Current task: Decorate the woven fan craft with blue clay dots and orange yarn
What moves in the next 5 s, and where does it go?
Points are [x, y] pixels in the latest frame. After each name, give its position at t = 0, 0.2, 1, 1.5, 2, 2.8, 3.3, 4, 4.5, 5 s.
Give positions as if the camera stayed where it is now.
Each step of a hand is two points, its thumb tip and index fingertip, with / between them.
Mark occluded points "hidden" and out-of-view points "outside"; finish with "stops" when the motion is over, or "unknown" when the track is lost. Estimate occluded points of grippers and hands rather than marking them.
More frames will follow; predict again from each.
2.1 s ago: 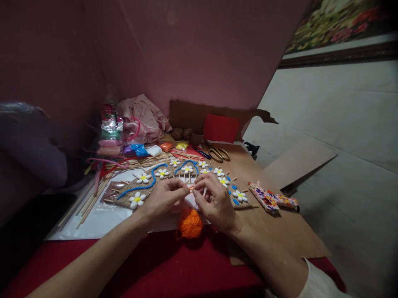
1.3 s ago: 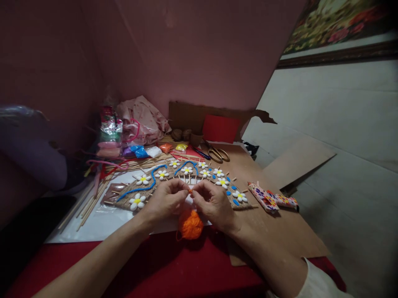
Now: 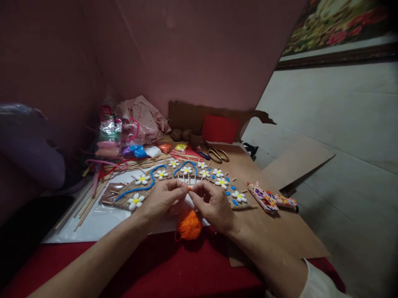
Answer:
left hand: [192, 187]/[185, 195] [193, 188]/[186, 196] [190, 191]/[187, 193] [188, 188]/[184, 190] [192, 187]/[186, 191] [187, 185]/[186, 186] [192, 190]/[189, 193] [192, 190]/[189, 193] [192, 191]/[188, 196] [190, 191]/[184, 196]
right hand: [189, 194]/[191, 196] [190, 193]/[190, 197] [192, 186]/[195, 191] [198, 182]/[198, 189] [190, 193]/[187, 185] [195, 189]/[192, 192] [196, 189]/[193, 191] stops

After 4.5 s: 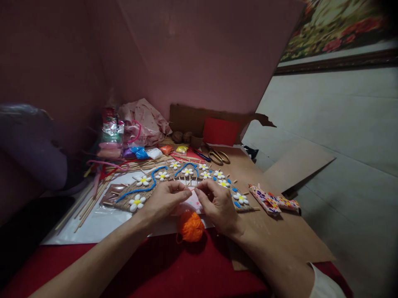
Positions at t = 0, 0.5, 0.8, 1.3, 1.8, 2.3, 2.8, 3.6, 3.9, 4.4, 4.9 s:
left hand: [194, 191]/[190, 197] [192, 192]/[186, 197] [191, 190]/[189, 196] [192, 190]/[189, 198] [191, 190]/[188, 197] [191, 193]/[188, 198] [185, 184]/[181, 187] [192, 185]/[187, 193] [193, 186]/[189, 195] [189, 188]/[189, 190] [189, 192]/[187, 185]
right hand: [197, 191]/[196, 194] [199, 189]/[197, 192] [199, 189]/[198, 192] [199, 188]/[198, 192] [200, 187]/[199, 192] [199, 190]/[197, 193] [207, 180]/[202, 180] [195, 190]/[192, 190] [197, 186]/[197, 191] [202, 182]/[202, 188] [205, 179]/[205, 183]

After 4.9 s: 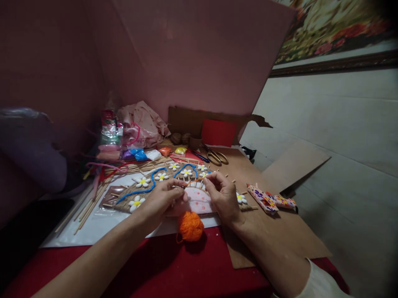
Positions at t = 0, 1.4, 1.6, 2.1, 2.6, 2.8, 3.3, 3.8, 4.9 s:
orange yarn strand: [193, 182] [192, 183] [192, 185] [192, 186] [188, 188] [189, 187] [194, 186] [179, 198] [178, 199]
left hand: [188, 192]/[187, 185] [191, 189]/[186, 194] [191, 187]/[186, 194] [190, 186]/[184, 194] [190, 183]/[184, 195] [190, 184]/[183, 195] [188, 187]/[185, 196] [179, 176]/[176, 182] [179, 173]/[178, 177]
right hand: [204, 180]/[204, 183] [202, 181]/[202, 185] [200, 183]/[200, 188] [198, 186]/[193, 189] [191, 194]/[186, 185] [191, 192]/[189, 191] [202, 178]/[204, 186] [199, 179]/[198, 184] [185, 202]/[179, 192]

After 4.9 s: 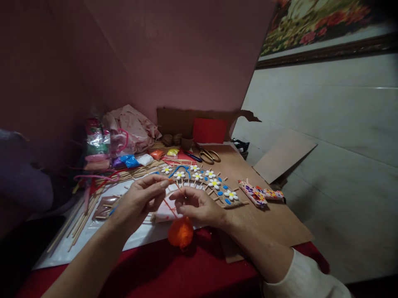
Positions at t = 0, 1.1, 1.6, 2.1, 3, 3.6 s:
orange yarn strand: [170, 207] [168, 203] [172, 194] [183, 203] [184, 194] [173, 189]
small dark bead: hidden [168, 191] [185, 189] hidden hidden hidden
left hand: [168, 182]/[168, 185] [167, 180]/[166, 183] [165, 179]/[161, 187] [185, 201]/[187, 201] [178, 184]/[177, 192] [173, 181]/[169, 187]
right hand: [177, 209]/[171, 199] [183, 197]/[182, 189] [184, 193]/[185, 202] [183, 198]/[186, 208] [203, 155]/[206, 154] [208, 154]/[212, 155]

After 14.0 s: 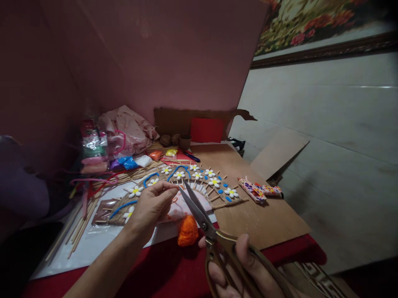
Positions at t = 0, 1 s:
right hand: [245, 230]/[205, 248] [237, 229]/[199, 245]

